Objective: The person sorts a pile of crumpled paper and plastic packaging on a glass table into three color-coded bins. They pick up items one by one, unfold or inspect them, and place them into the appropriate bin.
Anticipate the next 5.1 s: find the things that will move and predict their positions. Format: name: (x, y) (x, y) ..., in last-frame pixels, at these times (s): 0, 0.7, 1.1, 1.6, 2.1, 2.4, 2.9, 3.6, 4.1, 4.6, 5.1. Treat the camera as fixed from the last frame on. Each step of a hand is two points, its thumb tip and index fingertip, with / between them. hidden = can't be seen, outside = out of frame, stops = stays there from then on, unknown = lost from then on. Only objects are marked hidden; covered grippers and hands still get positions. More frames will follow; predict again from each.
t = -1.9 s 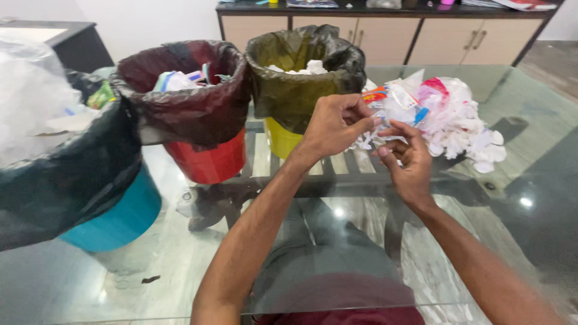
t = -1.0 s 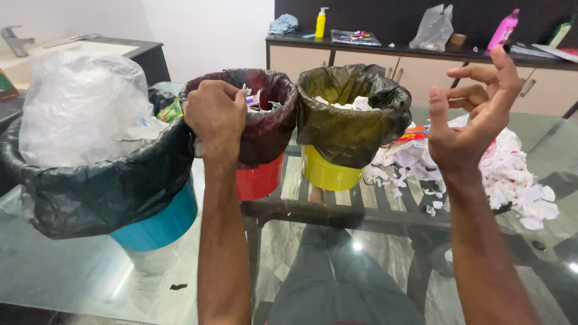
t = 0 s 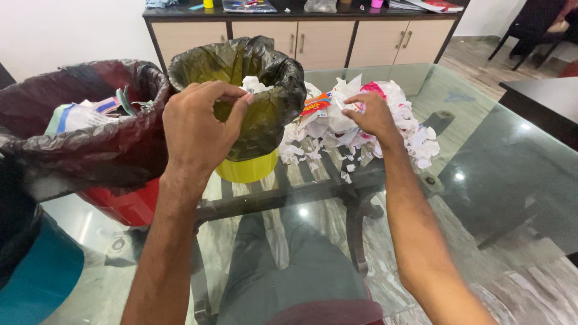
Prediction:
orange and yellow wrapper with white back: (341, 108) (325, 108) (338, 114) (370, 101) (307, 92) (298, 83) (286, 75) (285, 99) (283, 94) (288, 97) (261, 89)
left hand: (247, 97)/(239, 96) (252, 97)/(245, 94) (264, 102)/(254, 101) (287, 116)/(279, 108) (295, 117)/(294, 103) (274, 98)/(278, 88) (262, 91)/(266, 78) (246, 83)/(247, 76) (218, 81)/(237, 86) (254, 95)/(248, 68) (250, 83)/(248, 47)
right hand: (343, 114)/(346, 103) (361, 94)/(362, 86) (377, 88)/(378, 80) (400, 62)/(411, 33) (380, 53)/(385, 32) (358, 54)/(357, 53) (329, 75)/(332, 68) (325, 90)/(324, 80) (337, 81)/(333, 69) (341, 76)/(337, 78) (282, 101)/(277, 82)

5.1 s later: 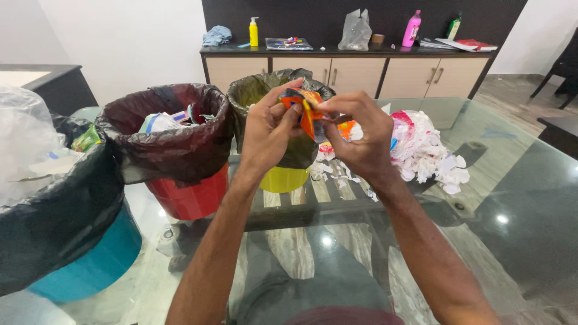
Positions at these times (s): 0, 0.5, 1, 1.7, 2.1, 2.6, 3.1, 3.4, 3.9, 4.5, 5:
orange and yellow wrapper with white back: (307, 111) (293, 102) (224, 87) outside (30, 184) (58, 183) (9, 185) (52, 180) (61, 186) (12, 177) outside
left hand: (300, 105)/(301, 78) (292, 101)/(286, 76) (210, 76)/(198, 61) outside outside (5, 171)/outside (5, 171)/outside outside outside outside outside
right hand: (325, 120)/(323, 105) (298, 145)/(297, 116) (242, 91)/(235, 72) (22, 124)/(5, 117) (71, 147)/(28, 168) (77, 179)/(57, 197) (50, 161)/(31, 154) (73, 173)/(61, 175) (80, 184)/(66, 190) (38, 160)/(10, 141) (131, 176)/(99, 129)

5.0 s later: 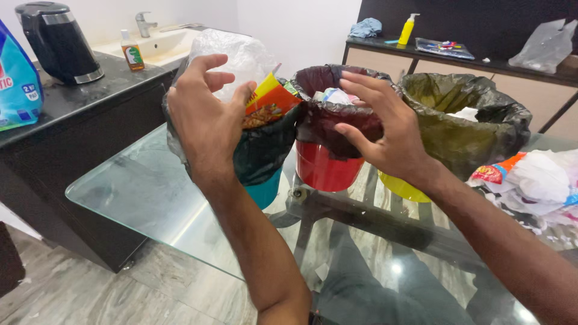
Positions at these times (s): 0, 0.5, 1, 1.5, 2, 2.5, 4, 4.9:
orange and yellow wrapper with white back: (269, 103) (269, 103) (266, 103) (248, 122) (260, 103) (253, 111) (254, 97) (254, 97)
left hand: (248, 89)/(222, 60) (240, 61)/(234, 70) (212, 75)/(200, 63) (204, 75)/(205, 78) (211, 75)/(192, 73) (223, 101)/(206, 87) (352, 71)/(344, 36) (492, 216)/(492, 197)
right hand: (336, 129)/(344, 84) (281, 108)/(289, 35) (268, 79)/(262, 74) (249, 118)/(245, 116) (264, 107)/(251, 84) (254, 116)/(242, 108) (437, 136)/(458, 114) (528, 198)/(543, 188)

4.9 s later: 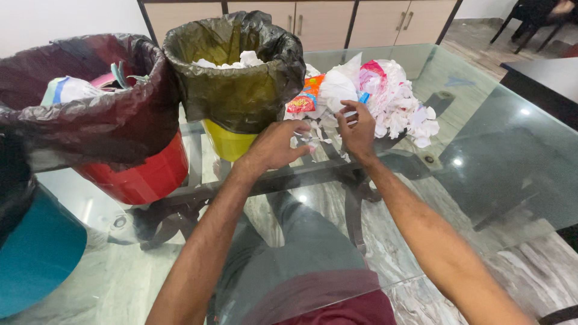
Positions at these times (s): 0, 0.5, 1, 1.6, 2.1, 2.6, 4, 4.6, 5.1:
orange Yippee noodle packet: (306, 96) (304, 102) (299, 96) (329, 95) (346, 56) (316, 62) (284, 61) (276, 83) (270, 94)
left hand: (312, 149)/(307, 130) (308, 149)/(305, 129) (307, 147)/(305, 129) (307, 133)/(306, 115) (308, 103)/(295, 72) (291, 80)/(282, 64) (235, 63)/(237, 54) (212, 50)/(231, 49) (264, 99)/(264, 89)
right hand: (337, 115)/(342, 102) (305, 119)/(310, 109) (294, 114)/(300, 109) (340, 79)/(348, 66) (381, 39)/(386, 32) (372, 33)/(376, 27) (328, 59)/(324, 43) (330, 58)/(321, 58) (325, 54)/(315, 61)

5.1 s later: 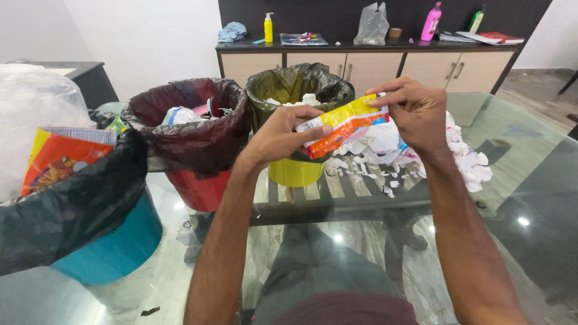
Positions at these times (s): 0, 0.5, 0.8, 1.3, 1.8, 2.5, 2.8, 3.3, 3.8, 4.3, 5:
orange Yippee noodle packet: (343, 125) (338, 103) (348, 98) (331, 125) (334, 130) (288, 110) (168, 120) (15, 167) (36, 177) hidden hidden
left hand: (329, 130)/(329, 123) (318, 114)/(316, 105) (328, 121)/(326, 110) (323, 116)/(322, 106) (319, 116)/(320, 109) (263, 110)/(244, 80) (13, 120)/outside outside outside (112, 182)/(40, 181) (361, 192)/(357, 168)
right hand: (384, 98)/(375, 103) (400, 90)/(363, 74) (350, 105)/(351, 94) (339, 125)/(339, 116) (350, 120)/(346, 117) (294, 115)/(293, 98) (183, 125)/(179, 107) (27, 164)/(11, 138) (57, 183)/(37, 163) (200, 118)/(192, 108) (390, 152)/(394, 133)

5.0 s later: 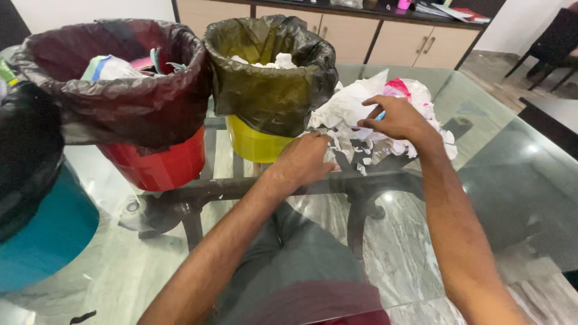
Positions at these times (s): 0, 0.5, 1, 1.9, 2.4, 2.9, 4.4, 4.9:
crumpled white paper sheet: (344, 107) (344, 107) (344, 107) (358, 128) (345, 150) (336, 149) (335, 146) (354, 138)
blue and white plastic packet: (380, 116) (380, 116) (380, 116) (358, 101) (366, 102) stops
left hand: (333, 167)/(329, 142) (329, 190)/(311, 179) (327, 191)/(312, 179) (335, 179)/(319, 145) (339, 157)/(317, 137) (315, 133)/(315, 132) (319, 135)/(325, 132) (347, 145)/(319, 118)
right hand: (362, 125)/(366, 105) (350, 154)/(352, 139) (350, 151)/(354, 130) (386, 109)/(396, 92) (363, 121)/(370, 107) (362, 130)/(364, 114) (364, 150)/(354, 133) (363, 132)/(355, 125)

